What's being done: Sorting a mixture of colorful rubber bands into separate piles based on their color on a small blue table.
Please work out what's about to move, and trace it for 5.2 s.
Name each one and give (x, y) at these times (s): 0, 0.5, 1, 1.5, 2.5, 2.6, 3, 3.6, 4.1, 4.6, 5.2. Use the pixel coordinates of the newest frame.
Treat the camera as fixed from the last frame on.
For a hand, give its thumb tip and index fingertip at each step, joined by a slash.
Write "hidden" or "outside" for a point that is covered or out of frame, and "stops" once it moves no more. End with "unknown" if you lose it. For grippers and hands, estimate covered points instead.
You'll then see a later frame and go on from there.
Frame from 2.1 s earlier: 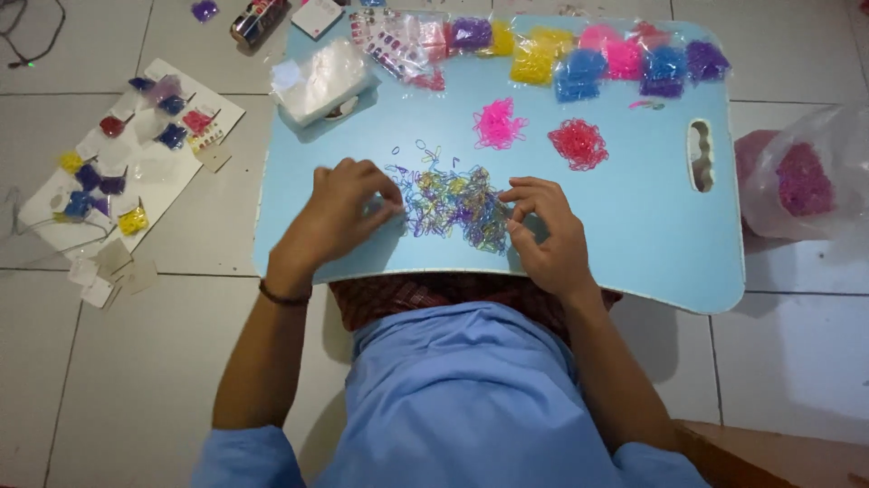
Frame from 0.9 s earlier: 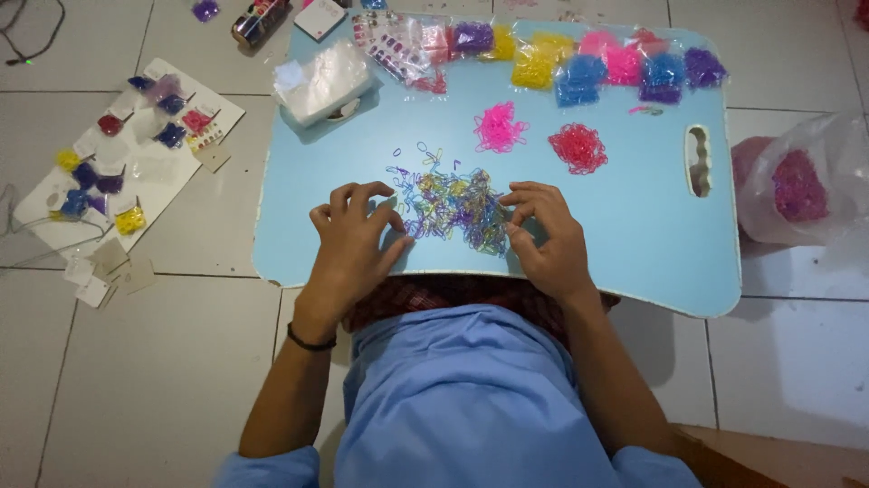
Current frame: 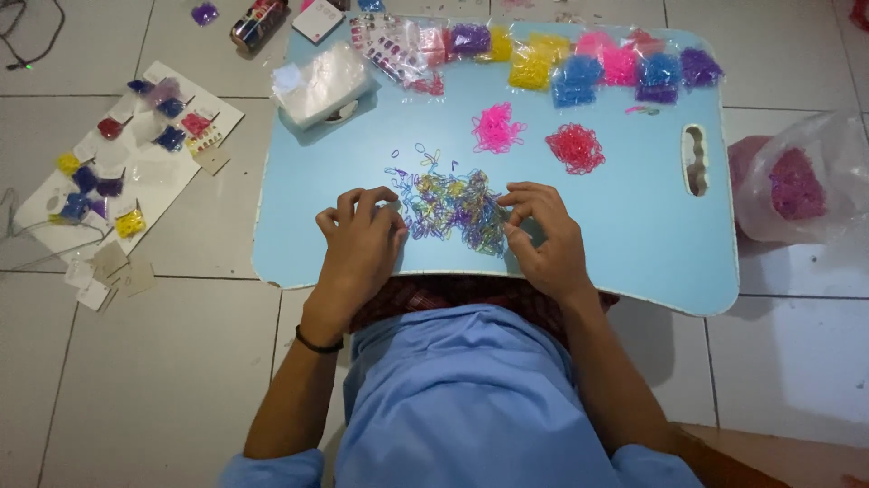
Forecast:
left hand: (402, 231)/(398, 231) (395, 225)/(398, 224) (435, 224)/(437, 207) (468, 221)/(478, 206) (479, 213)/(484, 204) (479, 210)/(484, 200) (485, 210)/(487, 200) (469, 206)/(471, 195) (476, 233)/(477, 228) (475, 232)/(477, 226) (478, 224)/(473, 216)

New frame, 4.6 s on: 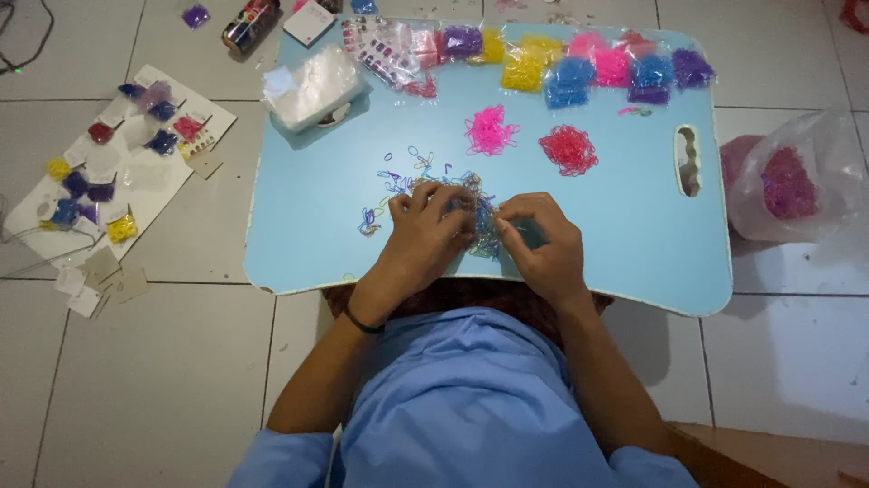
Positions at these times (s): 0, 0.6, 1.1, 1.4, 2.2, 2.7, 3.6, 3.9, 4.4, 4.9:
left hand: (468, 232)/(470, 227) (470, 225)/(465, 216) (475, 216)/(476, 211) (471, 218)/(471, 211) (476, 217)/(477, 209) (485, 226)/(488, 218) (489, 221)/(492, 214) stops

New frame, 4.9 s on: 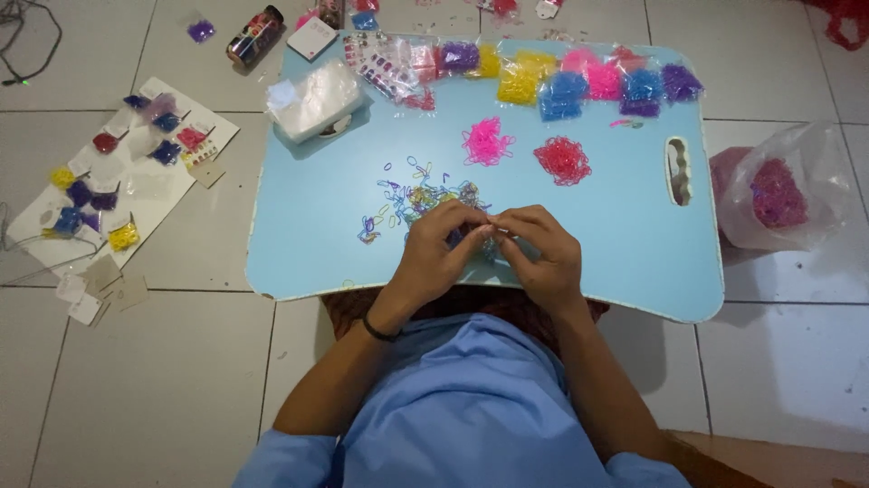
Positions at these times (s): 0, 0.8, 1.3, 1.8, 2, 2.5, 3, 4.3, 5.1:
left hand: (492, 231)/(494, 224) (488, 235)/(492, 228) (489, 239)/(488, 232) (491, 242)/(490, 235) (492, 241)/(490, 236) (491, 234)/(491, 229) (495, 244)/(491, 240) (486, 250)/(487, 247) (349, 203)/(366, 209)
right hand: (497, 234)/(495, 222) (494, 235)/(494, 228) (497, 234)/(498, 231) (498, 234)/(498, 234) (497, 236)/(497, 236) (495, 236)/(496, 235) (504, 236)/(501, 243) (500, 244)/(494, 251) (616, 117)/(621, 120)

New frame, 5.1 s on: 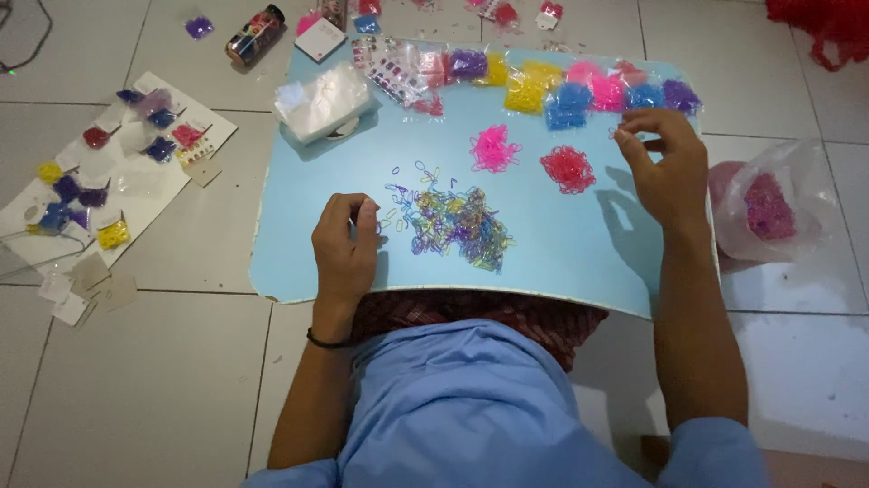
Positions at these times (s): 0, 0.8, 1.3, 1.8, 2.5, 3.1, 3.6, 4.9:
pile of mixed-color rubber bands: (456, 225) (456, 225) (456, 225) (456, 225) (477, 229) (481, 230) stops
left hand: (360, 203)/(374, 210) (352, 200)/(366, 208) (368, 238)/(362, 224) (423, 216)/(405, 194) (487, 243)/(481, 175) (457, 196)/(470, 182) (489, 224)/(493, 201) (522, 281)/(536, 218)
right hand: (620, 129)/(624, 132) (598, 150)/(595, 149) (605, 146)/(603, 147) (602, 152)/(599, 151) (595, 158)/(596, 154) stops

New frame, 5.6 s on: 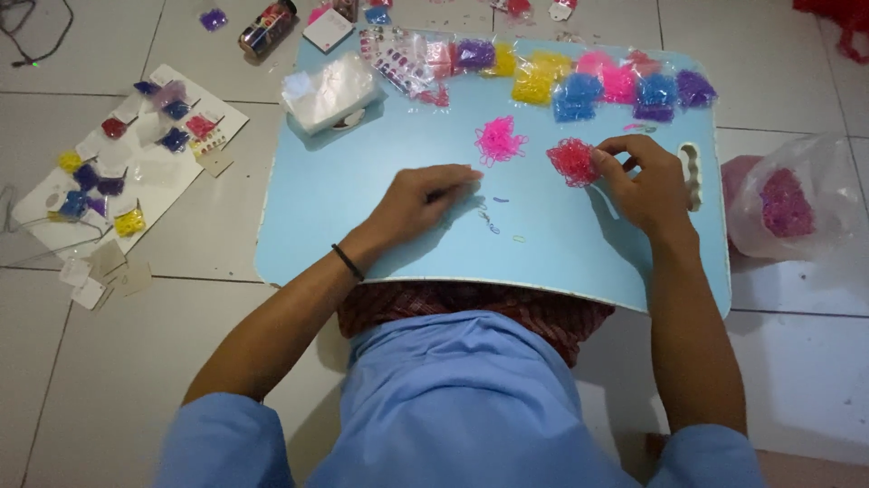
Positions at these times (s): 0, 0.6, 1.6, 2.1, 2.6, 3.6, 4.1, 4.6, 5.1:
pile of mixed-color rubber bands: (462, 213) (441, 201) stops
left hand: (463, 194)/(478, 178) (442, 166)/(451, 149) (465, 206)/(461, 197) (464, 204)/(460, 198) (463, 191)/(462, 174) (457, 184)/(459, 178) (452, 183)/(451, 178) (453, 184)/(451, 194) (434, 157)/(431, 186)
right hand: (602, 150)/(602, 148) (600, 150)/(600, 149) (482, 181)/(471, 169) (473, 182)/(467, 175) (472, 182)/(469, 179) (497, 167)/(500, 165) (606, 118)/(609, 108) (530, 175)/(528, 173) (489, 216)/(469, 214)

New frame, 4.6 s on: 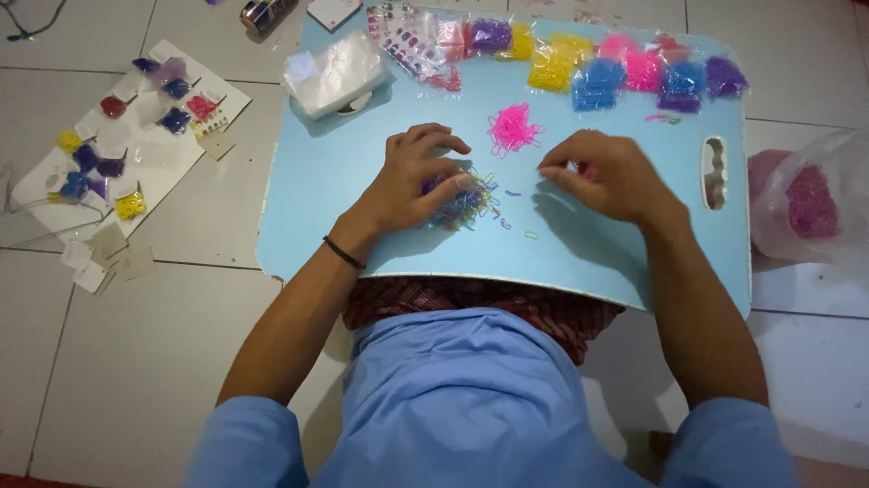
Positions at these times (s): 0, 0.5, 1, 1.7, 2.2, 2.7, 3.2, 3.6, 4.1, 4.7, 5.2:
pile of mixed-color rubber bands: (455, 198) (450, 195) (442, 196) (441, 203) (477, 217) hidden hidden hidden (424, 199) hidden hidden
left hand: (465, 179)/(463, 188) (445, 150)/(441, 179) (419, 129)/(428, 160) (420, 134)/(431, 157) (495, 260)/(508, 192) (502, 252)/(534, 225) (512, 249)/(530, 237) (472, 235)/(486, 227) (447, 224)/(459, 188) (517, 253)/(535, 225) (467, 220)/(474, 213)
right hand: (547, 169)/(545, 167) (502, 212)/(480, 210) (456, 261)/(430, 203) (476, 209)/(460, 192) (528, 157)/(515, 141) (536, 154)/(524, 137) (542, 150)/(532, 136) (544, 149)/(534, 133) stops

